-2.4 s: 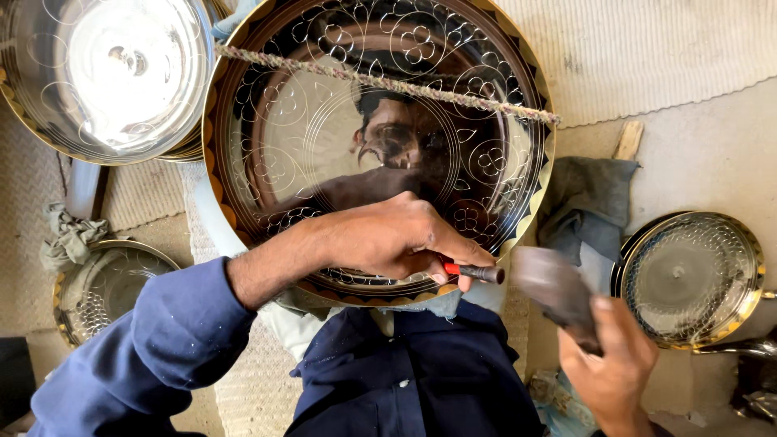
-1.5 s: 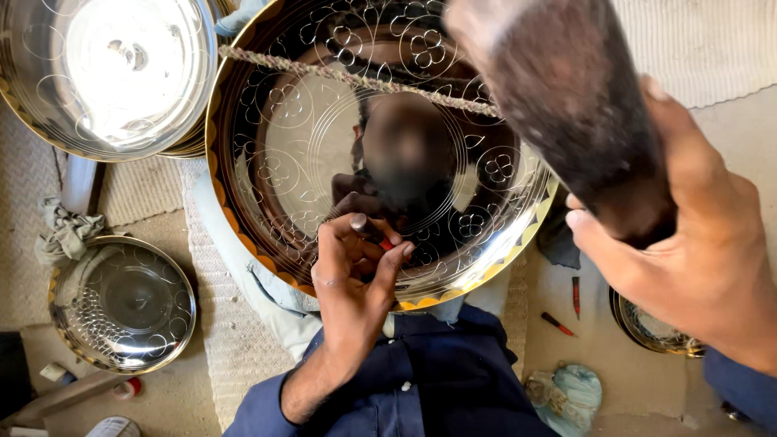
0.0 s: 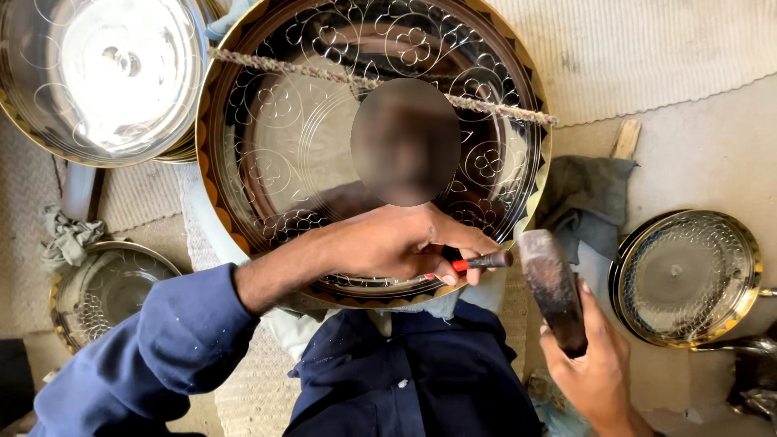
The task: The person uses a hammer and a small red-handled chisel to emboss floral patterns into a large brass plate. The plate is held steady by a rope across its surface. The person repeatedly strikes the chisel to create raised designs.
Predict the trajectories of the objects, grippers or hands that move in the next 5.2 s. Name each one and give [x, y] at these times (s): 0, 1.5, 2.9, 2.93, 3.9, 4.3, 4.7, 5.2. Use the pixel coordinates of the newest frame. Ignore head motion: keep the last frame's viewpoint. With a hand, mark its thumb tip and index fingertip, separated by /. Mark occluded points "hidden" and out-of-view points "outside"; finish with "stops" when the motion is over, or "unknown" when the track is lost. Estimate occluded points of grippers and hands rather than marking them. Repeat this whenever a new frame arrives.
dark wooden mallet: [554, 291] [526, 205] [515, 185] [521, 171] [693, 344] [582, 246] hidden hidden
small red-handled chisel: [477, 262] [383, 235] [420, 228] [423, 228] [482, 276] [123, 142] [236, 289] hidden
left hand: [446, 269]/[502, 246] [407, 247]/[376, 221] [428, 251]/[424, 209] [429, 250]/[429, 208] [447, 282]/[503, 269] [187, 173]/[164, 139] [244, 291]/[232, 281] [249, 297]/[239, 292]
right hand: [551, 330]/[590, 288] [593, 250]/[562, 185] [611, 221]/[529, 158] [609, 227]/[536, 155] [610, 321]/[695, 315] [541, 272]/[600, 239] [503, 271]/[527, 237] [504, 271]/[521, 243]

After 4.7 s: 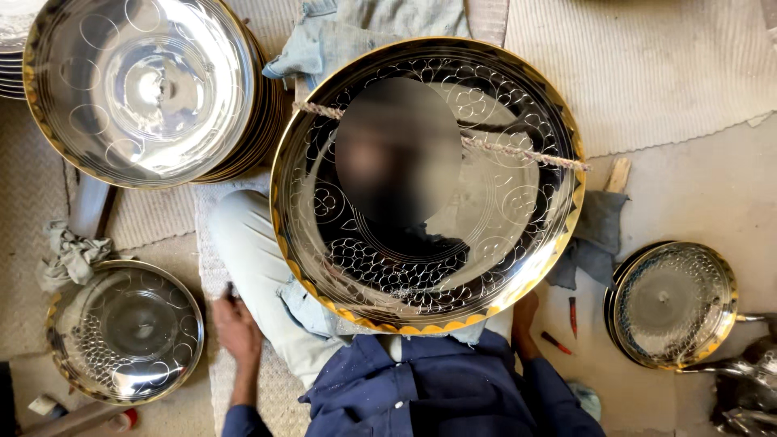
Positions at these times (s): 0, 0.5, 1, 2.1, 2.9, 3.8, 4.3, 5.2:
dark wooden mallet: hidden hidden hidden [511, 306] [510, 320] [510, 320] [510, 320] [581, 310]
small red-handled chisel: [229, 295] hidden hidden [131, 234] [263, 73] [253, 67] [266, 90] [427, 255]
large floral engraved brass plate: [427, 186] [427, 186] [427, 186] [427, 186] [416, 152] [425, 144] [415, 165] [411, 161]
left hand: [238, 298]/[227, 287] [242, 304]/[233, 298] [244, 299]/[239, 300] [151, 215]/[155, 211] [286, 80]/[275, 55] [273, 78]/[260, 70] [281, 105]/[256, 53] [413, 286]/[452, 246]
right hand: [496, 289]/[520, 257] [497, 290]/[514, 263] [499, 279]/[510, 257] [501, 291]/[513, 268] [561, 218]/[560, 240] [536, 215]/[538, 198] [549, 317]/[531, 274] [508, 363]/[540, 328]

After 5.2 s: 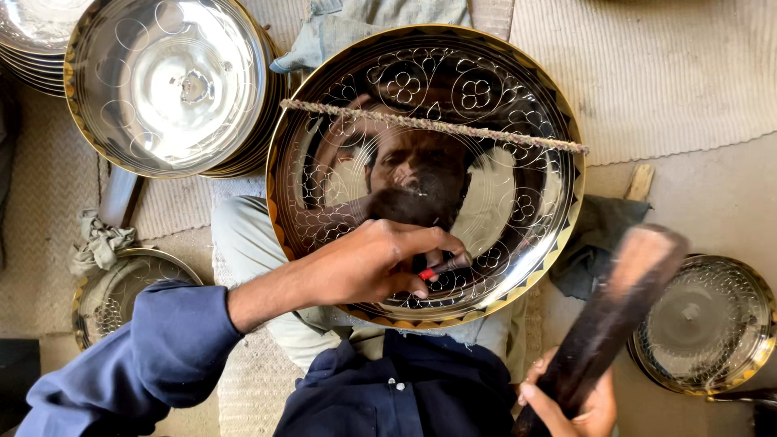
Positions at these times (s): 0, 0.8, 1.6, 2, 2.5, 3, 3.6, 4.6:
dark wooden mallet: [601, 328] [576, 355] [541, 283] [504, 259] [531, 204] [635, 169] [546, 299] [542, 340]
small red-handled chisel: [442, 267] [448, 300] [427, 265] [385, 257] [382, 252] [390, 251] [446, 283] [464, 292]
left hand: [428, 297]/[466, 258] [422, 311]/[477, 294] [408, 285]/[443, 241] [391, 269]/[390, 221] [395, 269]/[376, 235] [396, 268]/[390, 227] [416, 292]/[466, 264] [436, 301]/[494, 288]
right hand: [526, 381]/[559, 346] [532, 379]/[564, 362] [551, 338]/[574, 276] [562, 311]/[537, 246] [565, 279]/[579, 203] [578, 267]/[617, 194] [543, 347]/[573, 283] [512, 368]/[569, 343]

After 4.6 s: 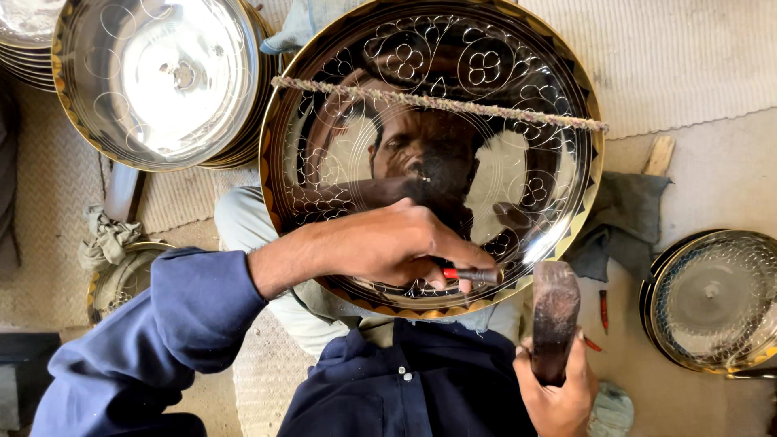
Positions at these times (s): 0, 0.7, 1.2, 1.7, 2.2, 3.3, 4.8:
dark wooden mallet: [554, 319] [552, 323] [621, 236] [533, 191] [494, 212] [569, 275] [475, 199]
small red-handled chisel: [469, 274] [463, 284] [437, 229] [403, 218] [396, 227] [462, 251] [383, 228]
left hand: [439, 284]/[500, 269] [424, 281]/[493, 280] [419, 247]/[446, 206] [399, 235]/[408, 189] [402, 241]/[396, 196] [432, 252]/[484, 242] [386, 230]/[380, 203]
right hand: [523, 348]/[581, 322] [533, 346]/[578, 326] [586, 281]/[648, 222] [579, 255]/[578, 164] [588, 257]/[524, 193] [554, 302]/[605, 272] [571, 233]/[505, 163]

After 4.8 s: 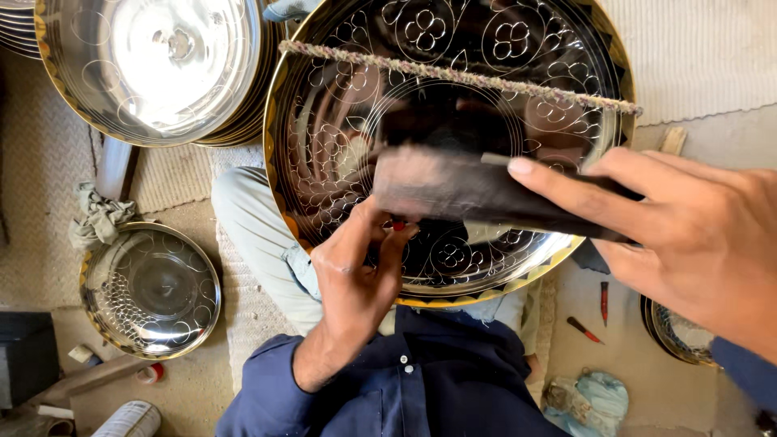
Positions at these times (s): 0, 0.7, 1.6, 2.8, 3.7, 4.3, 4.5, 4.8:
dark wooden mallet: [498, 194] [668, 190] [541, 196] [552, 277] [616, 319] [580, 309] [632, 276] [571, 248]
small red-handled chisel: [398, 223] [412, 222] [427, 223] [481, 258] [496, 286] [492, 274] [488, 255] [420, 209]
left hand: [400, 225]/[396, 197] [426, 240]/[411, 205] [432, 241]/[421, 200] [459, 270]/[512, 237] [465, 290]/[534, 283] [452, 271]/[526, 263] [436, 258]/[506, 234] [433, 231]/[435, 194]
right hand: [598, 233]/[536, 157] [610, 325]/[650, 187] [613, 272]/[597, 180] [567, 330]/[595, 280] [562, 344]/[651, 328] [558, 330]/[601, 308] [577, 321]/[617, 275] [586, 297]/[613, 245]

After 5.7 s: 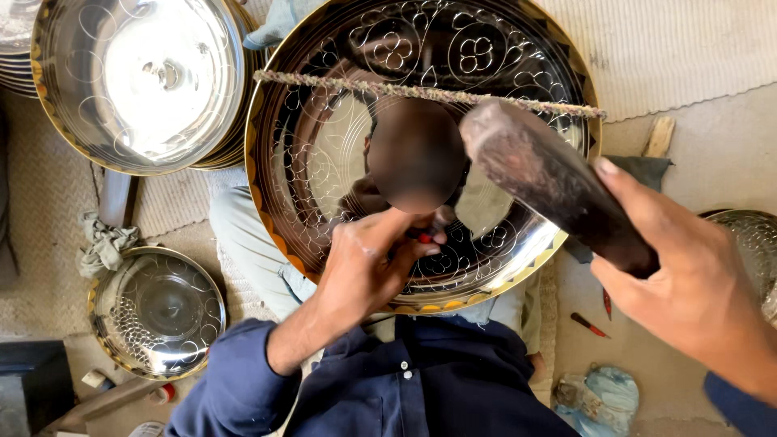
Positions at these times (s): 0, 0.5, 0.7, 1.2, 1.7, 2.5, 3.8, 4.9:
dark wooden mallet: [559, 188] [569, 292] [557, 300] [594, 316] [555, 243] [523, 225] [620, 285] [623, 278]
small red-handled chisel: [431, 229] [469, 267] [478, 265] [477, 282] [450, 239] [413, 233] [458, 244] [484, 207]
left hand: [422, 243]/[438, 217] [449, 274]/[496, 251] [446, 274]/[505, 258] [447, 279]/[508, 276] [418, 253]/[462, 217] [422, 239]/[423, 211] [433, 256]/[481, 224] [470, 232]/[494, 188]
right hand: [598, 261]/[582, 178] [568, 322]/[599, 284] [554, 331]/[595, 296] [564, 322]/[615, 301] [592, 289]/[597, 233] [608, 267]/[588, 212] [578, 311]/[636, 290] [519, 282]/[588, 251]

